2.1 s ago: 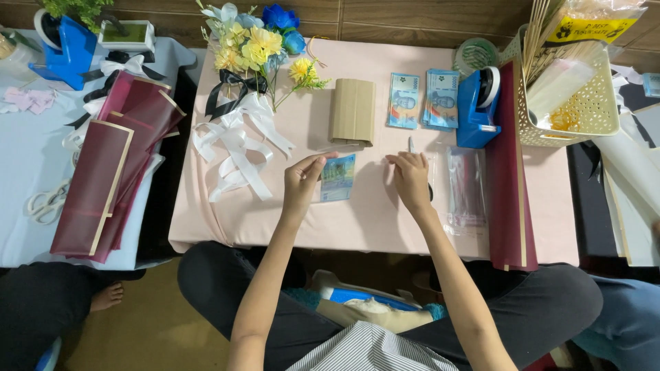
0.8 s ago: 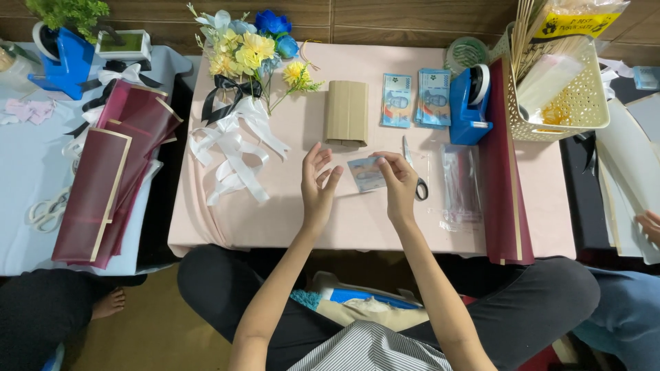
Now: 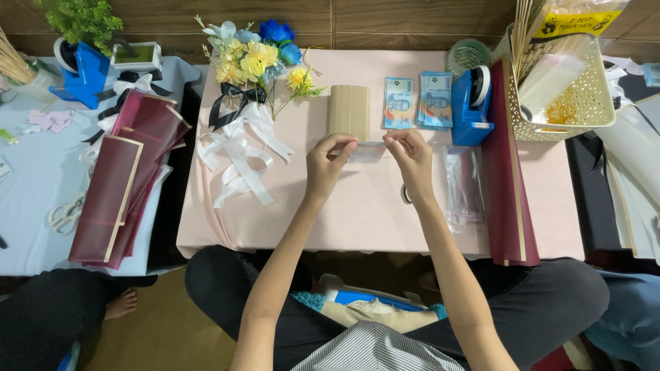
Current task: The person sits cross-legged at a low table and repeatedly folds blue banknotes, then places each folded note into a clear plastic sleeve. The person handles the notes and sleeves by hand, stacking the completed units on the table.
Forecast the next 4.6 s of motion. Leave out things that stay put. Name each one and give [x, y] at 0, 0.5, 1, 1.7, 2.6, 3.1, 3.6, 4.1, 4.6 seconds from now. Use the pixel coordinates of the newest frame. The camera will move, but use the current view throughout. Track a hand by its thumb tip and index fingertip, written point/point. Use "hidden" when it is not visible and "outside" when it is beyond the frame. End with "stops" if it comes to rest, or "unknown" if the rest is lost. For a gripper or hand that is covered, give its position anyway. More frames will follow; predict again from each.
blue banknote in clear sleeve: [368, 150] [358, 176] [354, 179] [356, 179] [361, 184] stops
left hand: [355, 141]/[356, 139] [350, 204]/[350, 200] [346, 207]/[345, 205] [342, 205]/[338, 207] [350, 210]/[347, 210] [348, 210]/[344, 204] [347, 211]/[344, 200] [346, 210]/[343, 197] [345, 210]/[339, 195]
right hand: [384, 138]/[385, 138] [375, 200]/[375, 198] [373, 205]/[374, 204] [368, 205]/[372, 205] [376, 208]/[380, 208] stops

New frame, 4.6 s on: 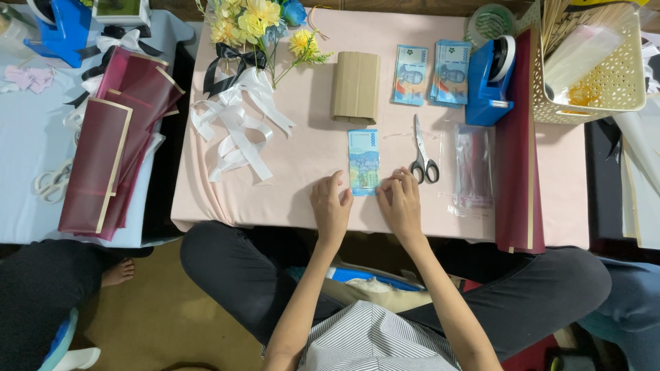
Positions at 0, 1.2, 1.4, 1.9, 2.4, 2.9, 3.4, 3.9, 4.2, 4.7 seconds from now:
blue banknote in clear sleeve: [363, 163] [362, 163] [361, 162] [361, 162] [362, 163] [363, 163] [381, 167] [380, 164] [380, 164] [412, 126]
left hand: [347, 190]/[342, 174] [347, 192]/[340, 172] [347, 192]/[339, 171] [340, 190]/[340, 169] [333, 192]/[349, 174] [338, 197]/[355, 178] [349, 187]/[330, 156] [356, 168]/[350, 156] [351, 166]/[347, 156] [341, 150]/[343, 143]
right hand: [377, 188]/[385, 189] [381, 185]/[382, 184] [372, 191]/[365, 189] [375, 193]/[364, 188] [376, 194]/[362, 189] [372, 199]/[368, 189] [413, 181]/[409, 178] [409, 179]/[415, 167] [397, 174]/[401, 161] [432, 142]/[433, 137]

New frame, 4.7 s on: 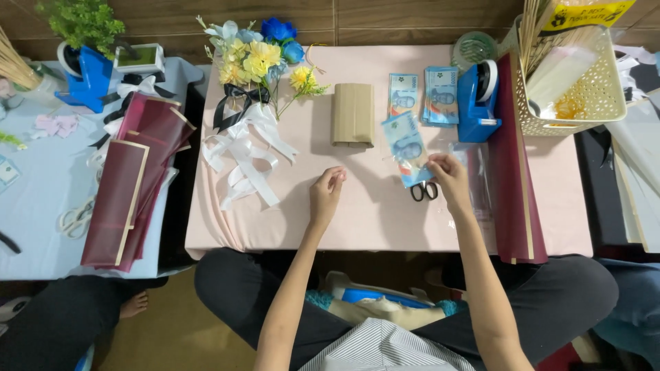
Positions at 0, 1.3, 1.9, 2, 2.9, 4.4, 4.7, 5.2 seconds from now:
blue banknote in clear sleeve: [407, 149] [401, 103] stops
clear plastic sleeve: [472, 182] [472, 182] [470, 186] [471, 184] [359, 195] [350, 182] [358, 182] [353, 171]
left hand: [343, 175]/[344, 170] [355, 188]/[352, 174] [355, 189]/[354, 175] [356, 187]/[356, 176] [347, 184]/[346, 170] [350, 182]/[351, 172] [356, 179]/[357, 170] [356, 168]/[359, 159]
right hand: [427, 163]/[428, 158] [454, 197]/[456, 188] [463, 190]/[460, 184] [463, 188]/[461, 181] [374, 194]/[374, 192] [402, 190]/[387, 175] [385, 183]/[392, 159] [439, 129]/[437, 108]

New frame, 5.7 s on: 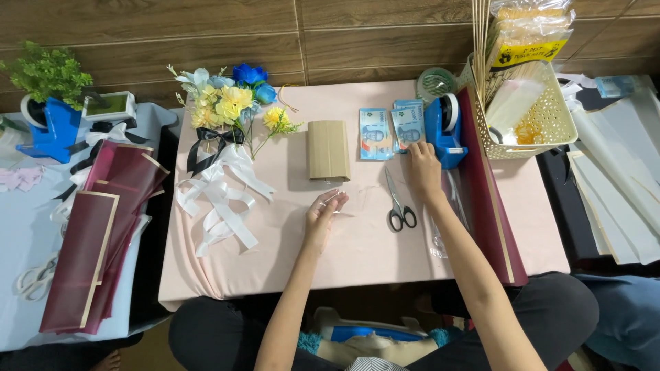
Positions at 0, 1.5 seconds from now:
clear plastic sleeve: [332, 203] [304, 229]
blue banknote: [407, 129] [364, 214]
left hand: [335, 200]/[336, 190] [305, 225]/[306, 215]
right hand: [413, 153]/[409, 151] [381, 229]/[389, 213]

